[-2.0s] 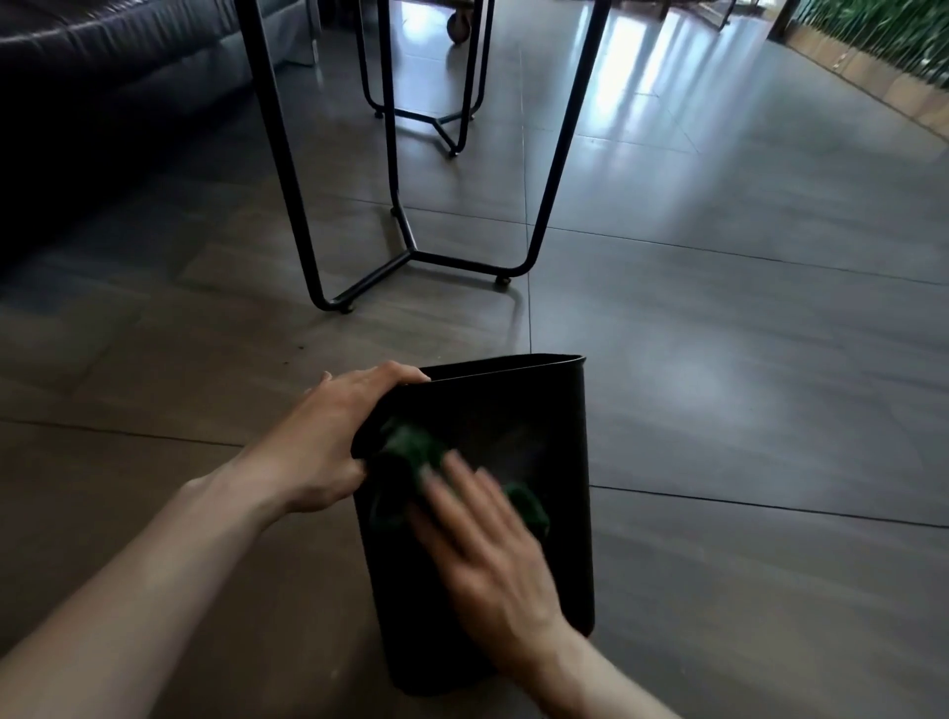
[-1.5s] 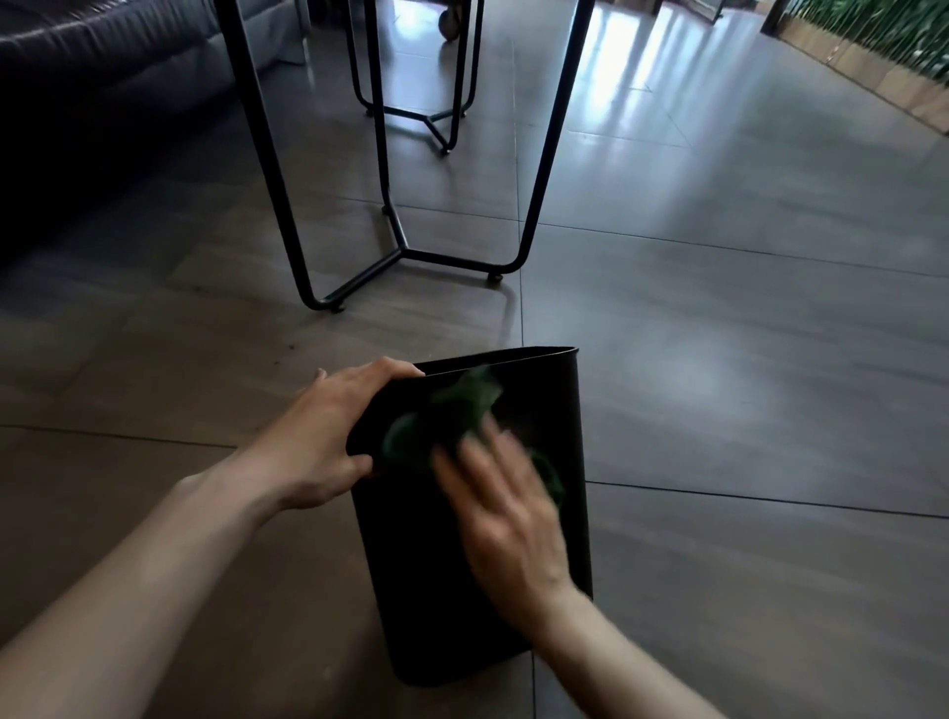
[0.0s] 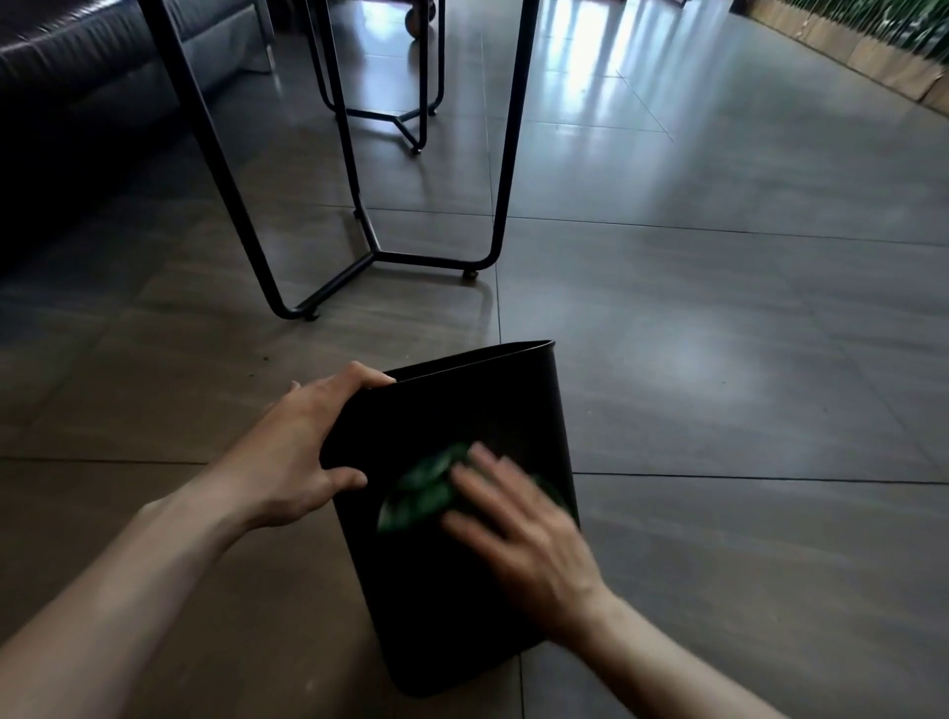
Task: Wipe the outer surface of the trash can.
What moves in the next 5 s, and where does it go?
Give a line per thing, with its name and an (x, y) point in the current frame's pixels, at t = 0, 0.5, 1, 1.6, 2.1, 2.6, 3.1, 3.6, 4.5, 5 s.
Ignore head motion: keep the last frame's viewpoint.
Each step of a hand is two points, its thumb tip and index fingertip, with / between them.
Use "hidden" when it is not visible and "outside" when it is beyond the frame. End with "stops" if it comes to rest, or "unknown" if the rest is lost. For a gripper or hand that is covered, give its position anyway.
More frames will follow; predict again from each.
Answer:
black trash can: (460, 511) (464, 510) (463, 511) (466, 516) (460, 511) (459, 512) (462, 509) (466, 508) (479, 518) (468, 532)
green rag: (442, 489) (424, 571) (425, 528) (556, 532) (540, 477) (417, 491) (525, 445) (531, 484) (491, 415) (659, 360)
left hand: (371, 483)/(397, 386) (373, 483)/(400, 385) (372, 487)/(397, 390) (380, 494)/(404, 396) (377, 490)/(397, 396) (369, 483)/(396, 399) (375, 486)/(397, 395) (378, 487)/(397, 396) (397, 488)/(417, 396) (363, 505)/(391, 412)
right hand: (479, 520)/(448, 508) (440, 598)/(416, 587) (440, 570)/(415, 548) (519, 585)/(546, 531) (525, 535)/(551, 487) (401, 564)/(390, 514) (516, 494)/(533, 441) (521, 536)/(542, 484) (499, 488)/(490, 425) (661, 354)/(685, 336)

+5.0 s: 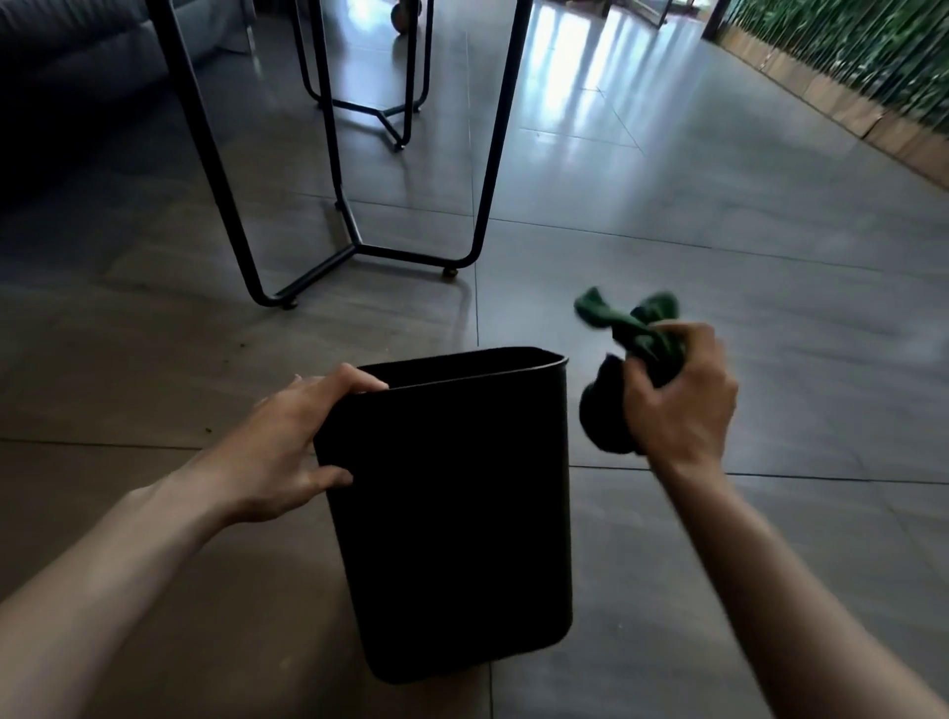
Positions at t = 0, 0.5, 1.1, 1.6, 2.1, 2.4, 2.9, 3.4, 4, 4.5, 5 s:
black trash can: (452, 507) (411, 530) (406, 508) (413, 517) (420, 518) (426, 518) (430, 519) (428, 519) (428, 508) stops
green rag: (629, 356) (570, 415) (482, 350) (394, 479) (413, 415) (438, 501) (441, 572) (441, 381) (457, 380) (453, 534) (440, 581)
left hand: (353, 482)/(383, 394) (303, 461)/(317, 390) (378, 410)/(395, 343) (360, 390)/(396, 338) (361, 393)/(393, 348) (367, 397)/(399, 348) (371, 400)/(403, 350) (376, 398)/(409, 353) (364, 394)/(396, 344) (371, 396)/(403, 348) (374, 395)/(406, 348)
right hand: (631, 350)/(652, 335) (558, 411)/(534, 390) (451, 340)/(448, 304) (384, 569)/(362, 524) (408, 482)/(377, 456) (446, 548)/(410, 539) (444, 621)/(398, 611) (435, 471)/(440, 389) (488, 442)/(451, 402) (456, 581)/(437, 585) (445, 616)/(395, 633)

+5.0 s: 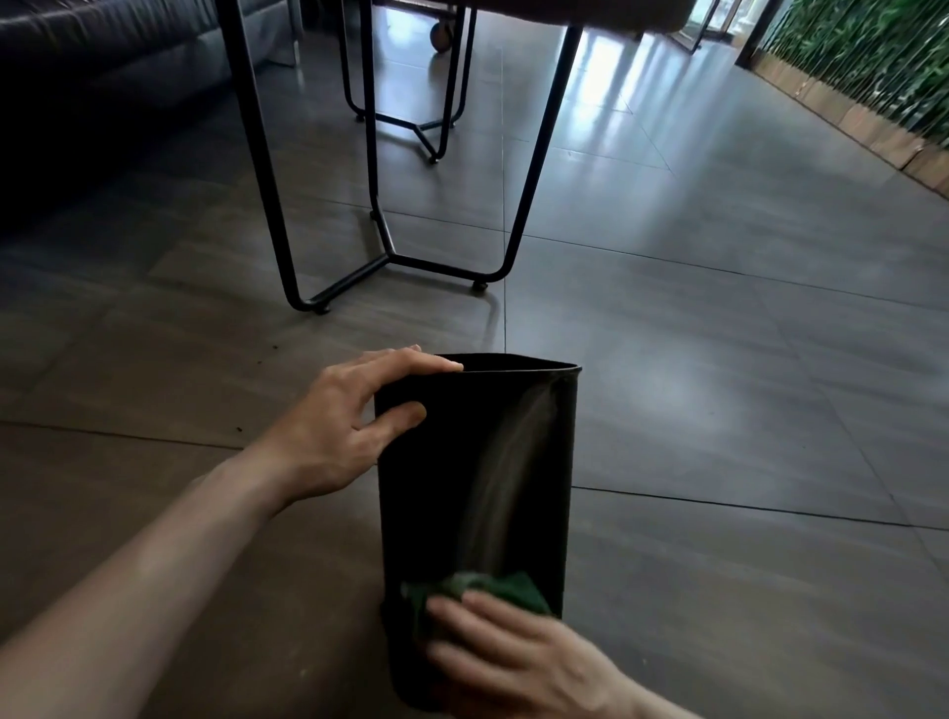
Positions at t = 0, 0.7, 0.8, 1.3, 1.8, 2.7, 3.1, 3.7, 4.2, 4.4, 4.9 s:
green rag: (472, 602) (476, 619) (491, 534) (474, 583) (460, 567) (521, 362) (494, 516) (536, 417) (515, 478) (535, 369) (517, 353)
right hand: (476, 639)/(424, 653) (468, 637)/(442, 621) (499, 572)/(449, 552) (486, 614)/(434, 614) (467, 595)/(431, 558) (540, 409)/(519, 363) (491, 554)/(447, 539) (554, 474)/(522, 439) (506, 527)/(474, 492) (544, 423)/(533, 373) (517, 412)/(506, 363)

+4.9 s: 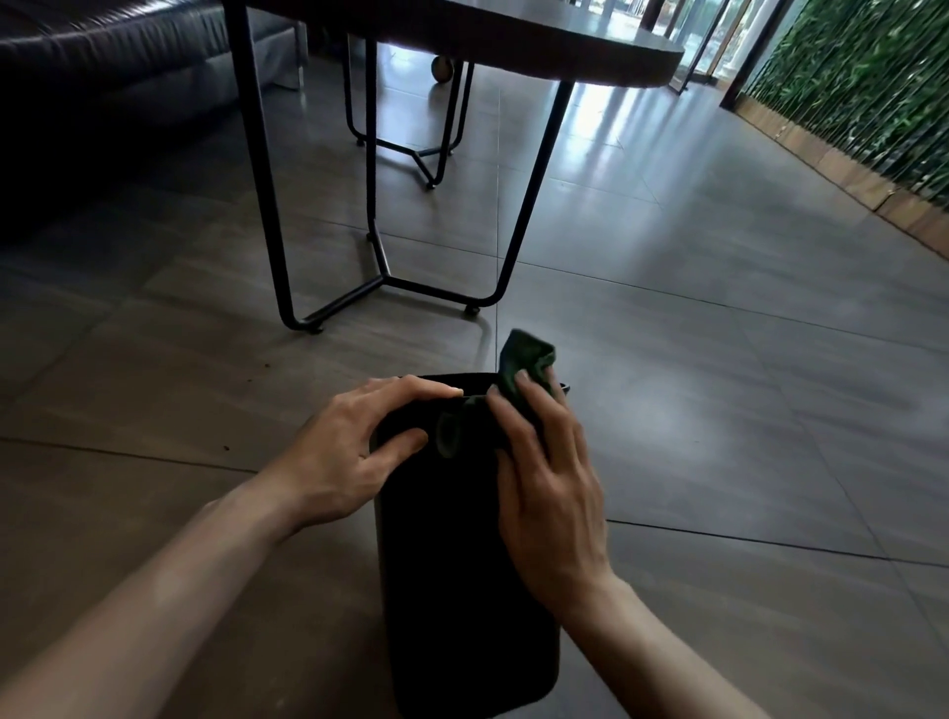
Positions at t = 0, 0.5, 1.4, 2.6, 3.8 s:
green rag: (507, 385) (510, 433) (473, 612) (515, 488) (618, 517)
left hand: (422, 435)/(454, 392) (427, 441)/(461, 394) (432, 446)/(465, 405) (427, 435)/(463, 396) (405, 447)/(443, 405)
right hand: (506, 443)/(497, 395) (514, 497)/(496, 450) (421, 673)/(390, 654) (505, 538)/(469, 509) (639, 494)/(615, 476)

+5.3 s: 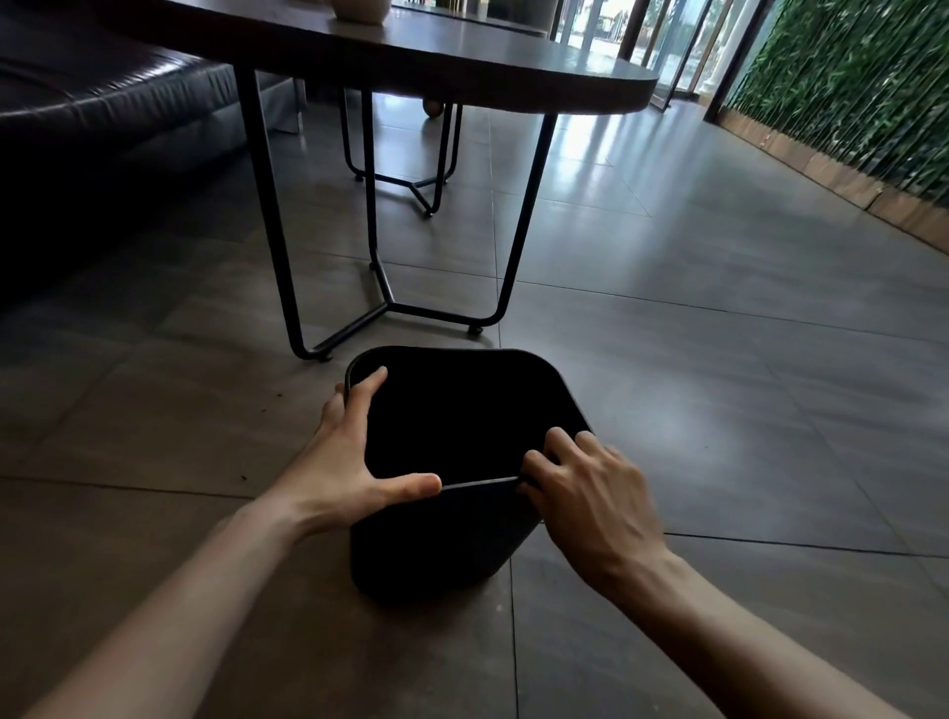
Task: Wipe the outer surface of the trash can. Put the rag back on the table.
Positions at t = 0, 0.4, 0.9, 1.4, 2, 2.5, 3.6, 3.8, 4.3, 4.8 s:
black trash can: (457, 467) (453, 464) (440, 464) (439, 465) (441, 451) (433, 455) (433, 455) (433, 455) (433, 455) hidden
green rag: hidden (609, 446) (541, 407) (537, 405) (562, 421) (594, 426) hidden hidden outside outside
left hand: (441, 488)/(387, 365) (422, 499)/(339, 362) (408, 498)/(330, 372) (407, 493)/(333, 363) (417, 473)/(364, 379) (620, 530)/(561, 293) unknown
right hand: (523, 492)/(537, 483) (575, 409)/(586, 380) (528, 400)/(539, 384) (526, 414)/(540, 385) (558, 448)/(548, 389) (640, 501)/(562, 346) unknown

